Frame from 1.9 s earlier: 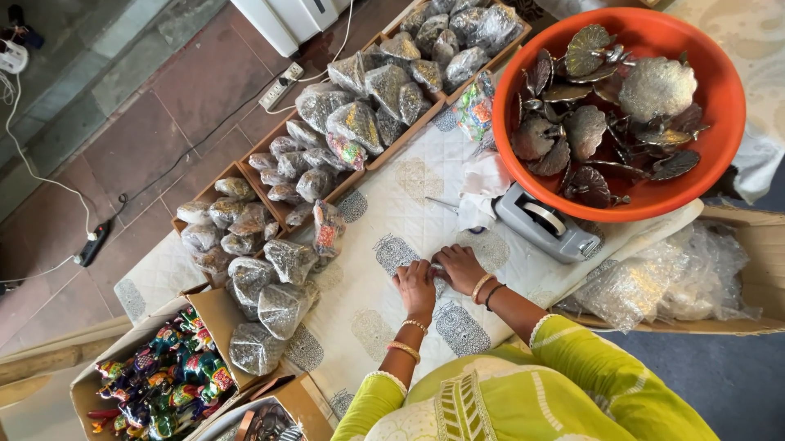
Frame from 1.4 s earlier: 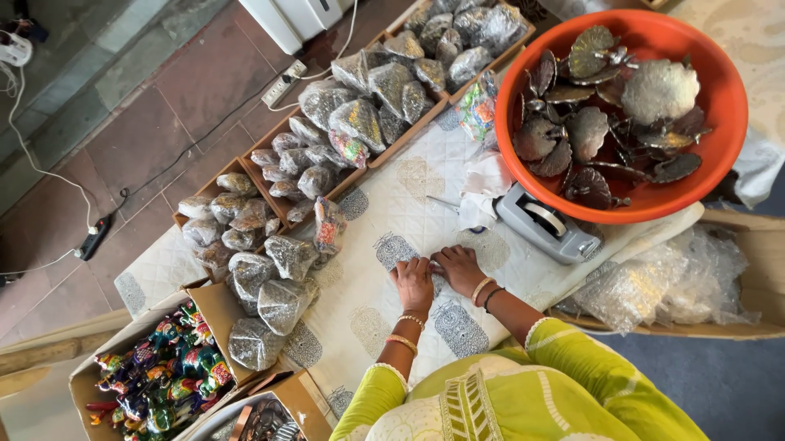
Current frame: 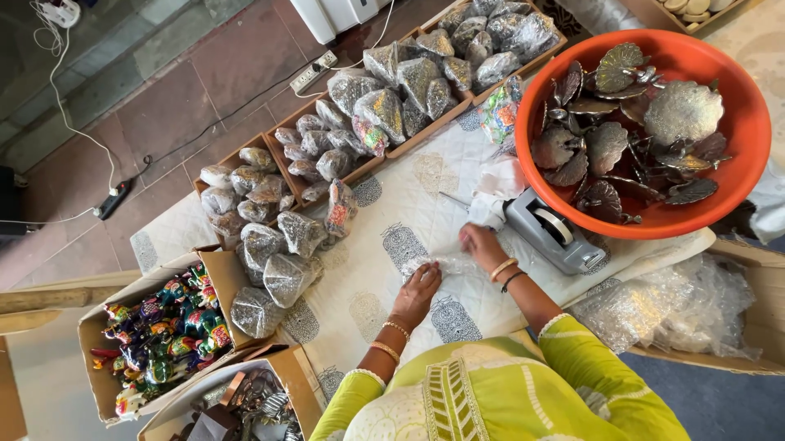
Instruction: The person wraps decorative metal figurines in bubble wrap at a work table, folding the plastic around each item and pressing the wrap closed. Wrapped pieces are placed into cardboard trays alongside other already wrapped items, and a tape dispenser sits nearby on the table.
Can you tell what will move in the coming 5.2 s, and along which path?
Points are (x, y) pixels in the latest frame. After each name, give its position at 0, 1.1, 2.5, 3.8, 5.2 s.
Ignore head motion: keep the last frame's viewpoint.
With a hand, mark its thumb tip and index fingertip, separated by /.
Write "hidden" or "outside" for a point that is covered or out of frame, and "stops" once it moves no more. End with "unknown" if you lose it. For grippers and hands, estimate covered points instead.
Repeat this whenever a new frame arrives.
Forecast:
right hand: (460, 241)/(459, 240) (449, 262)/(455, 254) (468, 257)/(471, 251) (458, 256)/(458, 250) (456, 262)/(460, 253)

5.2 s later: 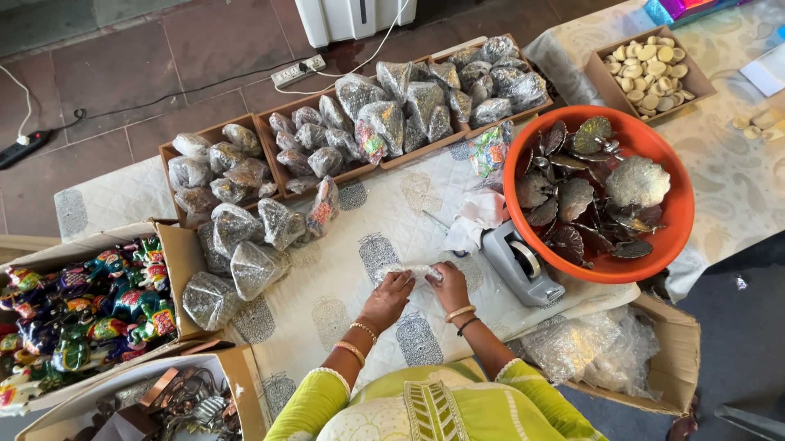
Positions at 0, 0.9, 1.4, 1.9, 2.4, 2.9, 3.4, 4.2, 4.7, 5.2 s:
left hand: (406, 301)/(413, 280) (412, 298)/(406, 275) (412, 301)/(406, 277) (412, 307)/(414, 268) (408, 310)/(409, 273) (405, 309)/(417, 280) (411, 304)/(419, 277) (414, 307)/(427, 273) (412, 306)/(422, 280) (413, 307)/(425, 274)
right hand: (426, 276)/(432, 269) (410, 270)/(408, 264) (407, 273)/(411, 254) (413, 275)/(411, 259) (409, 279)/(408, 261) (424, 275)/(417, 259) (420, 261)/(422, 259) (424, 270)/(422, 261) (423, 259)/(418, 258) (423, 266)/(423, 262)

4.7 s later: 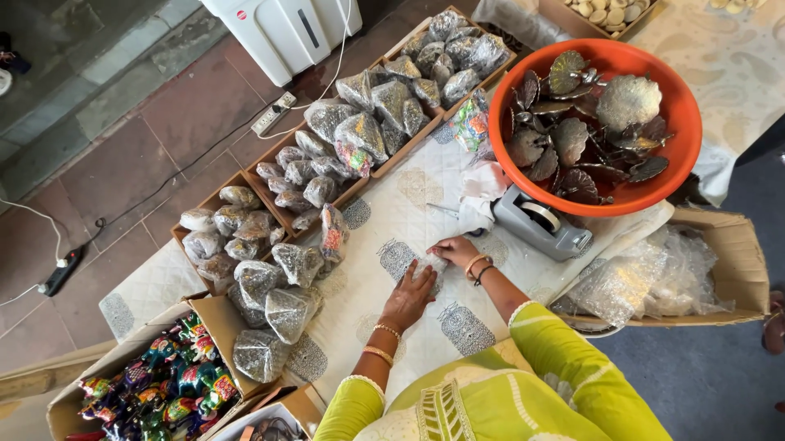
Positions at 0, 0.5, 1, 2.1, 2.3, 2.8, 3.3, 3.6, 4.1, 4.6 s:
metal figurine in bubble wrap: (433, 267) (433, 269) (428, 267) (419, 282) (417, 276) (410, 273) (415, 279) (417, 279) (427, 271) (433, 279)
left hand: (434, 299)/(435, 271) (434, 300)/(434, 265) (432, 299)/(433, 267) (424, 298)/(423, 268) (411, 276)/(414, 265) (385, 261)/(392, 263) (391, 260)/(391, 261) (394, 258)/(401, 267) (422, 278)/(421, 263) (437, 298)/(433, 279)
right hand: (432, 250)/(429, 250) (434, 256)/(432, 253) (428, 260)/(430, 257) (436, 268)/(425, 256) (437, 273)/(424, 254) (429, 282)/(425, 254) (434, 291)/(424, 264) (438, 296)/(425, 268) (439, 274)/(437, 261) (439, 277)/(439, 267)

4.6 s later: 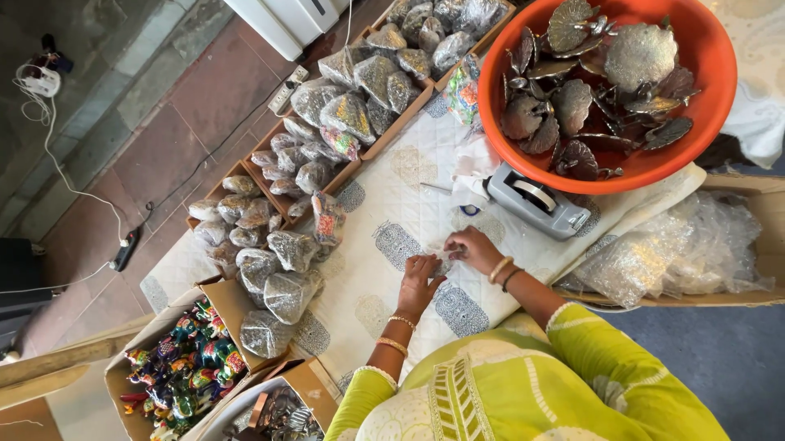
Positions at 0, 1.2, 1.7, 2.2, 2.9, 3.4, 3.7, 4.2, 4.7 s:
left hand: (445, 279)/(440, 261) (448, 264)/(430, 248) (445, 258)/(431, 247) (449, 261)/(432, 248) (436, 253)/(417, 245) (436, 252)/(417, 244) (438, 252)/(417, 243) (437, 254)/(417, 247) (430, 252)/(412, 246)

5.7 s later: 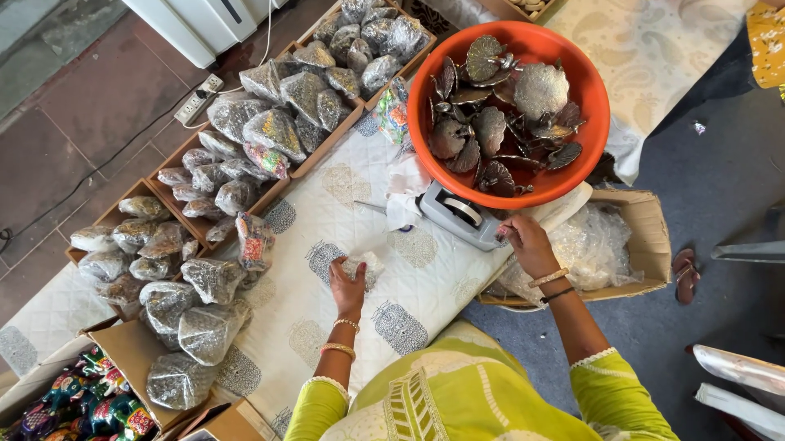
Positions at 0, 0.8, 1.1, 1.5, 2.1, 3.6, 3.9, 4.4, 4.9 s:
left hand: (365, 264)/(346, 260) (368, 263)/(349, 259) (370, 263)/(350, 258) (365, 268)/(351, 258) (363, 269)/(351, 257) (354, 266)/(348, 258) (357, 284)/(356, 271) stops
right hand: (506, 233)/(504, 227) (502, 249)/(502, 250) (415, 276)/(416, 278) (368, 263)/(370, 262) (364, 264)/(365, 257) (372, 271)/(366, 255) (370, 272)/(366, 257) (371, 268)/(369, 253) (494, 237)/(493, 237)

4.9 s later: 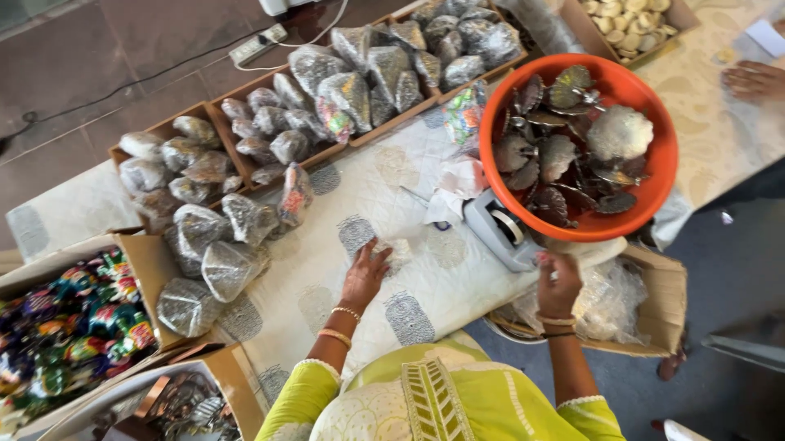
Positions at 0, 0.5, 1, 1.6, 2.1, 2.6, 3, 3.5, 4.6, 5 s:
left hand: (390, 266)/(392, 249) (389, 265)/(392, 249) (389, 263)/(391, 248) (390, 263)/(392, 246) (392, 264)/(394, 247) (389, 265)/(392, 247) (387, 265)/(392, 246) (387, 263)/(390, 246) (375, 246)/(379, 235) (380, 242)/(387, 235)
right hand: (539, 257)/(536, 257) (535, 255)/(537, 248) (539, 256)/(541, 254) (547, 267)/(555, 265) (492, 286)/(490, 287) (400, 251)/(401, 251) (395, 252)/(404, 244) (396, 257)/(403, 243) (408, 245)/(409, 246) (422, 231)/(410, 236)

